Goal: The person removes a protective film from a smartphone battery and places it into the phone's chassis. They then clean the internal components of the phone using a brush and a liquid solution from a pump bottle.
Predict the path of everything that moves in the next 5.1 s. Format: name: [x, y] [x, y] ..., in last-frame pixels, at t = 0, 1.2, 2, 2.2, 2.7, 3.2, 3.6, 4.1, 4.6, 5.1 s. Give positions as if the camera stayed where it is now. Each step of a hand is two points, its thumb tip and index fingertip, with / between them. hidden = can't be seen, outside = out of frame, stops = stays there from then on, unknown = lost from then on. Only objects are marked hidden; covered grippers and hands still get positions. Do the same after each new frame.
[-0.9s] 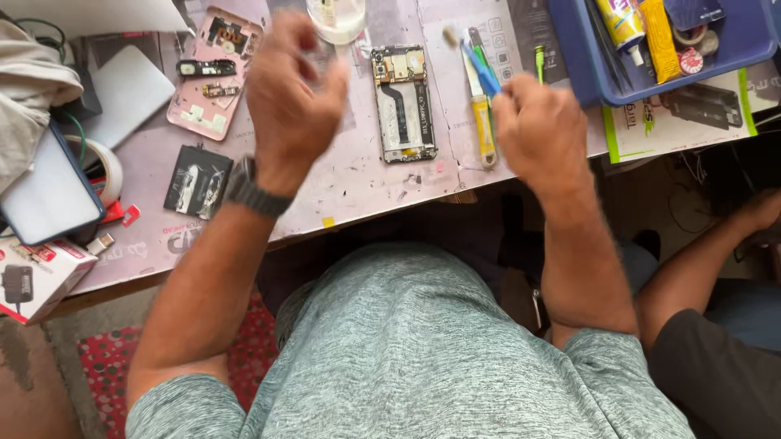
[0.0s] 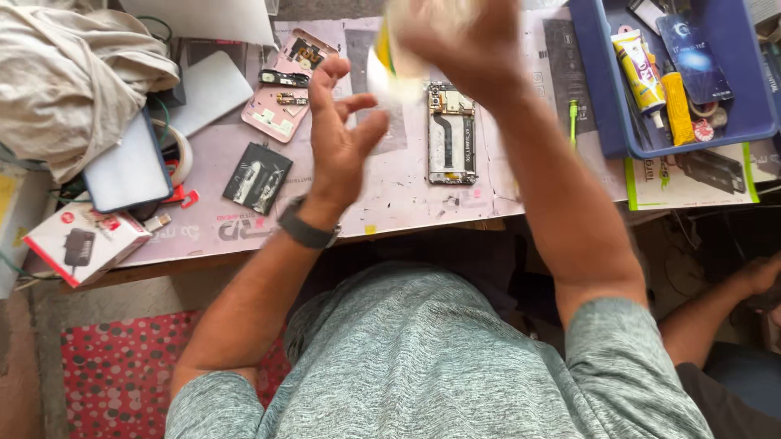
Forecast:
opened smartphone chassis: [451, 134] [417, 124] [435, 119] [418, 110] [400, 70] [404, 59] [409, 58] [413, 60] [394, 63] [382, 64]
clear pump spray bottle: [409, 43] [529, 156] [487, 171] [487, 169] [486, 131] [489, 139] [473, 144] stops
left hand: [389, 127]/[381, 103] [405, 102]/[392, 100] [442, 120]/[418, 106] [423, 94]/[427, 92] [396, 45]/[420, 41] [386, 33]/[428, 39] [389, 30]/[430, 35] [393, 28]/[434, 31] [377, 34]/[418, 42] [361, 36]/[404, 42]
right hand: [415, 81]/outside [524, 172]/[575, 98] [453, 184]/[547, 139] [465, 174]/[531, 130] [453, 155]/[556, 78] [497, 145]/[545, 71] [734, 139]/[655, 169] [682, 107]/[633, 136] [564, 154]/[604, 92] [444, 191]/[489, 73]

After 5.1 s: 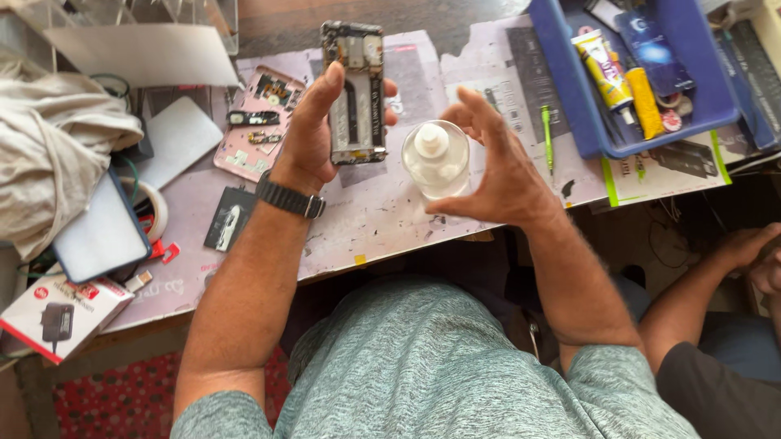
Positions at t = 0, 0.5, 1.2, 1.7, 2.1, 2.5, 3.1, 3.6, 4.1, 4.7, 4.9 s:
opened smartphone chassis: [355, 93] [362, 95] [373, 103] [379, 109] [378, 136] [384, 150] [387, 155] [388, 156] [377, 145] stops
clear pump spray bottle: [436, 161] [453, 163] [470, 159] [461, 174] [480, 182] [483, 192] [482, 171] [484, 153] [471, 205] [438, 209] [434, 205]
left hand: [332, 72]/[374, 68] [343, 77]/[383, 78] [351, 87]/[395, 85] [353, 89]/[401, 90] [340, 89]/[412, 106] [357, 95]/[423, 108] [372, 102]/[422, 126] [376, 103]/[422, 131] [361, 95]/[402, 116] [365, 95]/[405, 124] [367, 95]/[408, 126]
right hand: [428, 208]/[459, 96] [422, 199]/[461, 114] [459, 180]/[489, 101] [432, 195]/[484, 94] [445, 189]/[469, 112] [451, 191]/[452, 114] [445, 164]/[457, 87] [449, 151]/[468, 75] [432, 210]/[435, 136] [408, 218]/[398, 151] [406, 215]/[396, 149]

